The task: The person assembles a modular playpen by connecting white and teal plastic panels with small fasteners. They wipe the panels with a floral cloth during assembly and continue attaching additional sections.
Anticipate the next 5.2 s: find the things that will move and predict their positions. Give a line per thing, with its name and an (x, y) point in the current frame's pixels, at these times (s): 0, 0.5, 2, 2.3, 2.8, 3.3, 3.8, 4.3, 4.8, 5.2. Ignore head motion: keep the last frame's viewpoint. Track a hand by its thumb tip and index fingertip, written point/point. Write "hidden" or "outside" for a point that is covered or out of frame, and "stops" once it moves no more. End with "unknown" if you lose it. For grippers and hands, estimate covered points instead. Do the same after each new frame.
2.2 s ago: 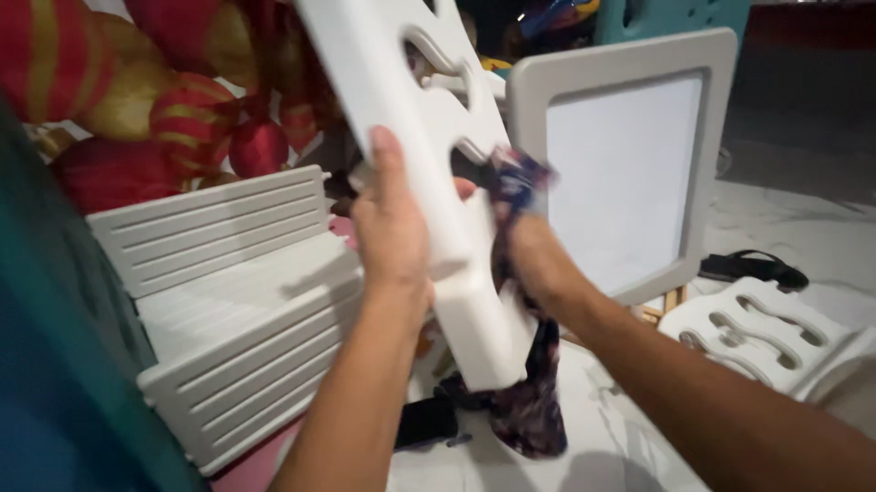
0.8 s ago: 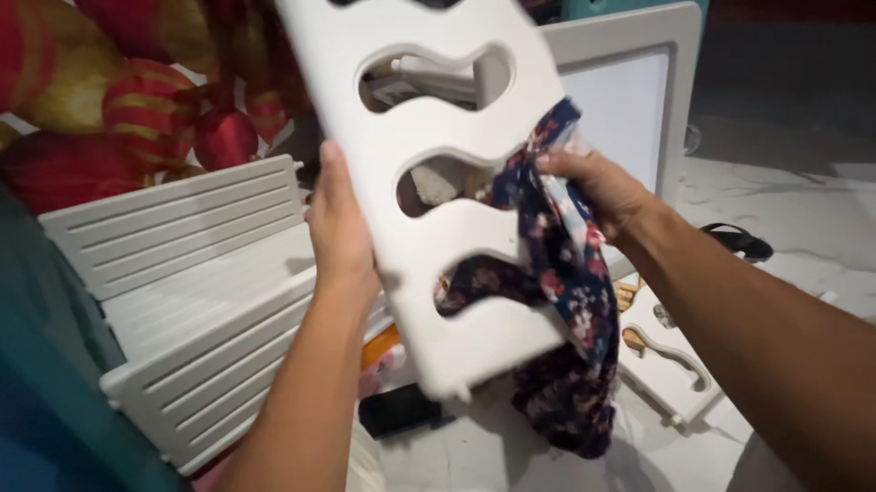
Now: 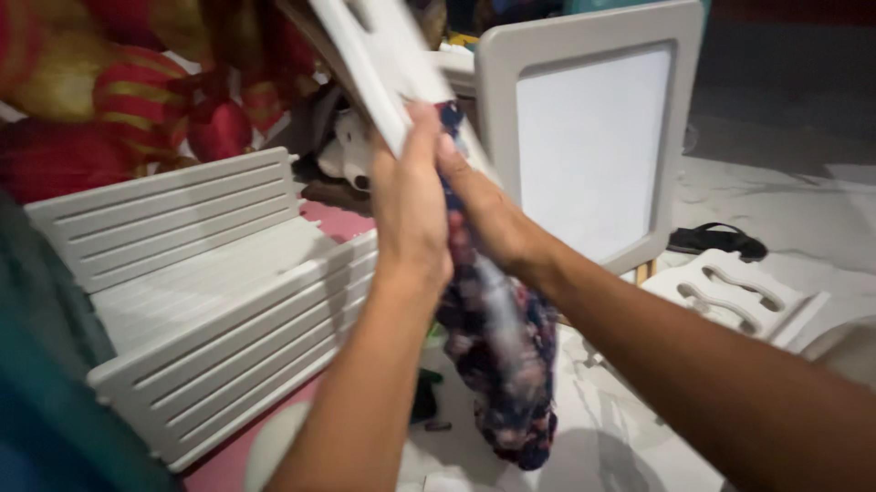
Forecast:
white plastic panel with wavy cutouts: (411, 96) (433, 121) (370, 98) (380, 101) (377, 124) (391, 92) (390, 127) (404, 109) (388, 144) (375, 176)
navy floral cloth: (500, 328) (527, 300) (524, 356) (520, 390) (515, 326) (488, 348) (511, 370) (511, 378) (462, 406) (469, 402)
left hand: (422, 114)/(430, 109) (471, 247)/(468, 221) (377, 154)/(361, 126) (350, 105)/(352, 104) (362, 139)/(358, 127) (377, 153)/(384, 147) (353, 123)/(371, 120) (286, 91)/(323, 102) (312, 119)/(318, 115) (342, 172)/(341, 172)
right hand: (461, 144)/(431, 191) (441, 19)/(403, 36) (469, 213)/(445, 205) (465, 240)/(486, 201) (483, 177)/(470, 182) (419, 197)/(412, 179) (510, 219)/(522, 198) (515, 232)/(499, 234) (551, 240)/(521, 244) (503, 416)/(510, 403)

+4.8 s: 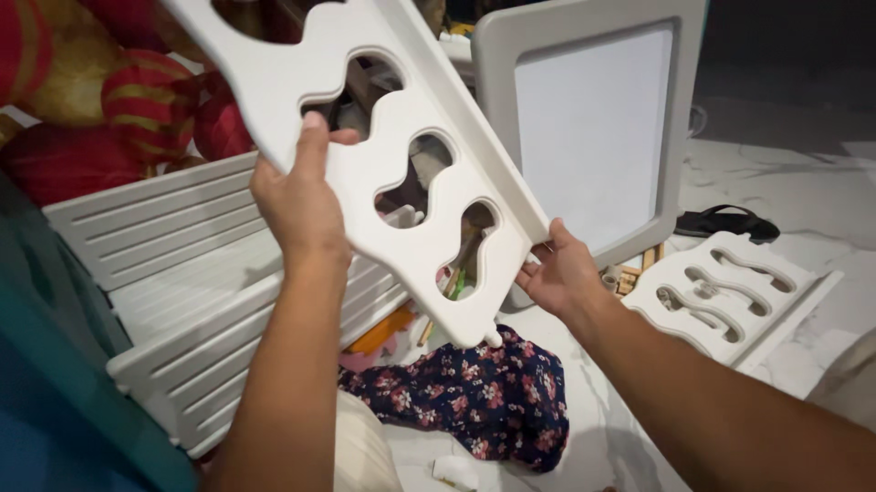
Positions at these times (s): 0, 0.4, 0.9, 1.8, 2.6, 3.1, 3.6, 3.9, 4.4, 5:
white plastic panel with wavy cutouts: (390, 137) (377, 169) (375, 165) (379, 179) (580, 171) (611, 177) (593, 184) (581, 182) (558, 178) (512, 158)
navy floral cloth: (472, 396) (480, 392) (481, 335) (474, 361) (485, 380) stops
small white plastic fastener nut: hidden hidden hidden hidden hidden (667, 294) (663, 296) (663, 293) (666, 294) (629, 256)
small white plastic fastener nut: hidden hidden hidden hidden hidden (710, 284) hidden hidden hidden (621, 272)
left hand: (310, 114)/(317, 110) (343, 166)/(343, 167) (333, 157)/(347, 172) (344, 177)/(358, 190) (562, 186)/(545, 184) (592, 179)/(579, 186) (575, 181)/(562, 184) (563, 179)/(550, 181) (542, 178)/(530, 180) (488, 168)/(483, 175)
right hand: (560, 229)/(529, 234) (514, 406)/(521, 393) (503, 234)/(499, 236) (508, 255)/(500, 271) (662, 299)/(661, 302) (703, 301)/(726, 272) (678, 293)/(683, 299) (660, 301)/(683, 313) (675, 294)/(699, 308) (629, 261)/(610, 257)

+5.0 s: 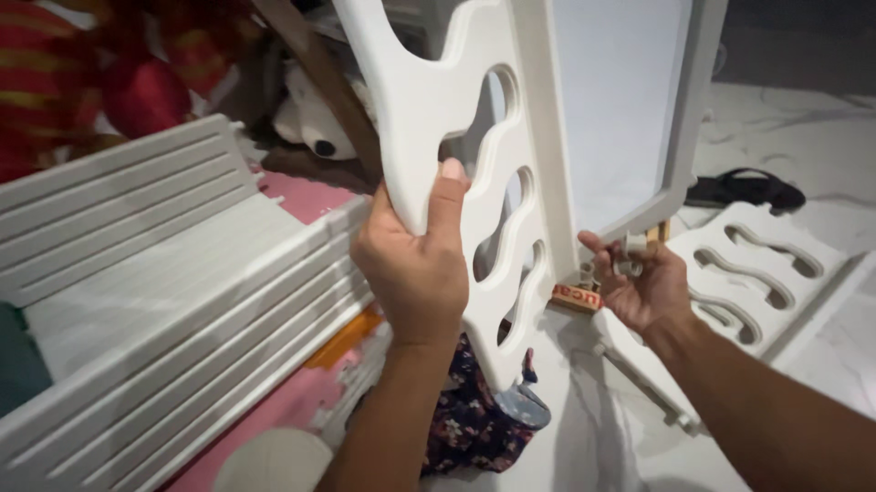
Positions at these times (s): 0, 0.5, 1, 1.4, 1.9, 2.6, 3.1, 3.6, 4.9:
white plastic panel with wavy cutouts: (486, 150) (355, 136) (232, 137) (219, 109) (196, 77) outside outside outside outside
small white plastic fastener nut: (634, 249) (549, 260) (434, 197) hidden hidden hidden hidden hidden hidden
small white plastic fastener nut: (623, 267) (529, 250) hidden hidden hidden hidden (68, 56) outside outside
left hand: (450, 167)/(446, 173) (328, 175)/(333, 183) (124, 121)/(159, 152) (46, 25)/(81, 39) (105, 49)/(18, 36) outside outside unknown
right hand: (633, 254)/(610, 248) (548, 227)/(526, 226) (413, 162)/(405, 159) (355, 157)/(373, 179) (309, 132)/(321, 148) (209, 90)/(231, 123) outside/(42, 15) outside outside

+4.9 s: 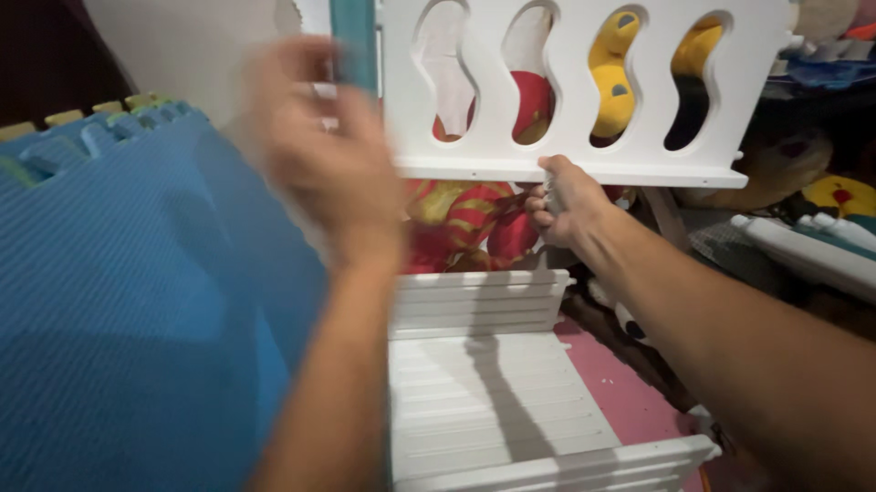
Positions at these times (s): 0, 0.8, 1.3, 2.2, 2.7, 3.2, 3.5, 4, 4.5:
white plastic panel with wavy cutouts: (568, 82) (571, 78) (570, 76) (599, 74) (602, 69) (622, 65) (620, 69) (612, 63) (614, 59)
small white plastic fastener nut: hidden (546, 181) (526, 137) (304, 74) (346, 25) (360, 10) (363, 9) (362, 6) (364, 15)
small white plastic fastener nut: (550, 200) (548, 201) (546, 202) (559, 200) (565, 198) (567, 191) (568, 192) (562, 188) (575, 188)
left hand: (367, 108)/(357, 76) (552, 191)/(537, 186) (533, 133)/(508, 135) (320, 69)/(296, 67) (353, 27)/(334, 20) (361, 17)/(353, 15) (368, 13)/(361, 19) (360, 6)/(356, 2) (361, 21)/(356, 12)
right hand: (543, 160)/(537, 178) (544, 162)/(540, 175) (546, 162)/(533, 178) (543, 167)/(528, 180) (546, 163)/(547, 178) (549, 160)/(549, 173) (548, 163)/(549, 174) (545, 161)/(544, 173) (553, 157)/(552, 168)

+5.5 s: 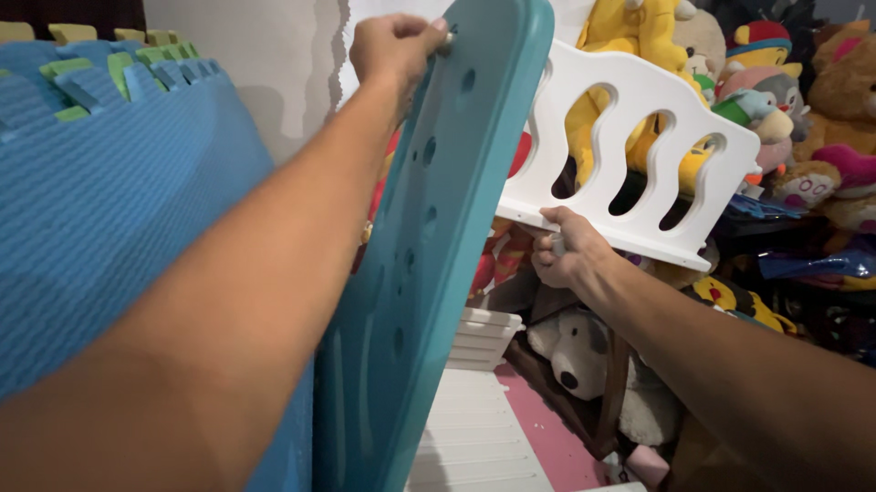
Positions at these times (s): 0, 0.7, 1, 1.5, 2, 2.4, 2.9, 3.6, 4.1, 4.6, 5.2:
left hand: (441, 28)/(438, 40) (438, 42)/(426, 3) (439, 34)/(441, 33) (432, 14)/(436, 5) (433, 28)/(429, 47) (433, 27)/(427, 44) (445, 40)/(437, 55) (441, 35)/(435, 46) (442, 49)/(449, 31) (447, 35)/(452, 26) (441, 43)/(448, 37)

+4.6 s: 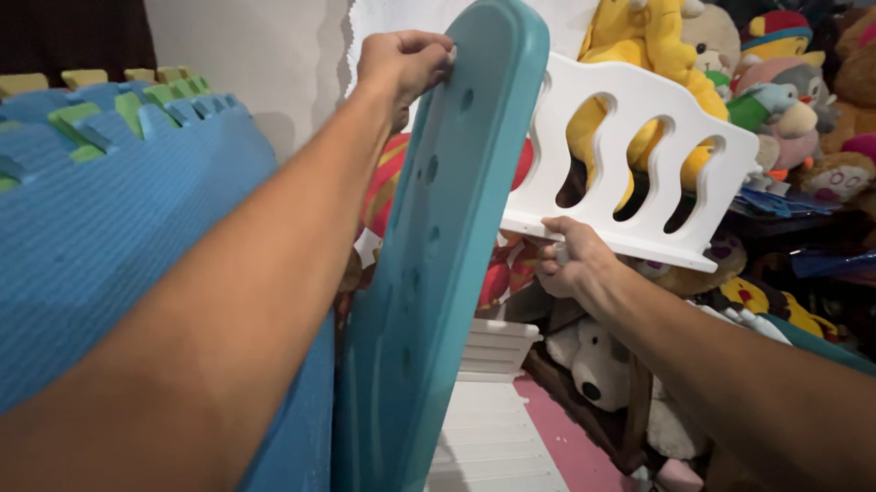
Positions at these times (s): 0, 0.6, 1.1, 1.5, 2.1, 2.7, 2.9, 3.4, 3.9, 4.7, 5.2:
white plastic panel with wavy cutouts: (620, 159) (619, 161) (615, 162) (615, 161) (611, 159) (609, 150) (613, 155) (613, 158) (615, 159) (613, 158) (601, 162)
small white plastic fastener nut: (563, 253) (554, 252) (545, 248) (543, 248) (545, 250) (542, 248) (546, 248) (542, 249) (543, 250) (545, 248) (530, 246)
left hand: (444, 51)/(448, 42) (438, 58)/(445, 52) (445, 59)/(432, 21) (441, 57)/(444, 50) (438, 60)/(437, 61) (438, 51)/(440, 42) (439, 55)/(439, 47) (442, 56)/(440, 29) (436, 54)/(444, 37) (450, 45)/(447, 44) (434, 81)/(438, 68)
right hand: (544, 220)/(550, 231) (537, 222)/(541, 234) (528, 218)/(529, 229) (527, 219)/(529, 230) (529, 216)/(531, 227) (526, 214)/(530, 227) (527, 216)/(528, 228) (528, 217)/(527, 229) (525, 216)/(522, 228) (526, 218)/(527, 231) (520, 219)/(524, 230)

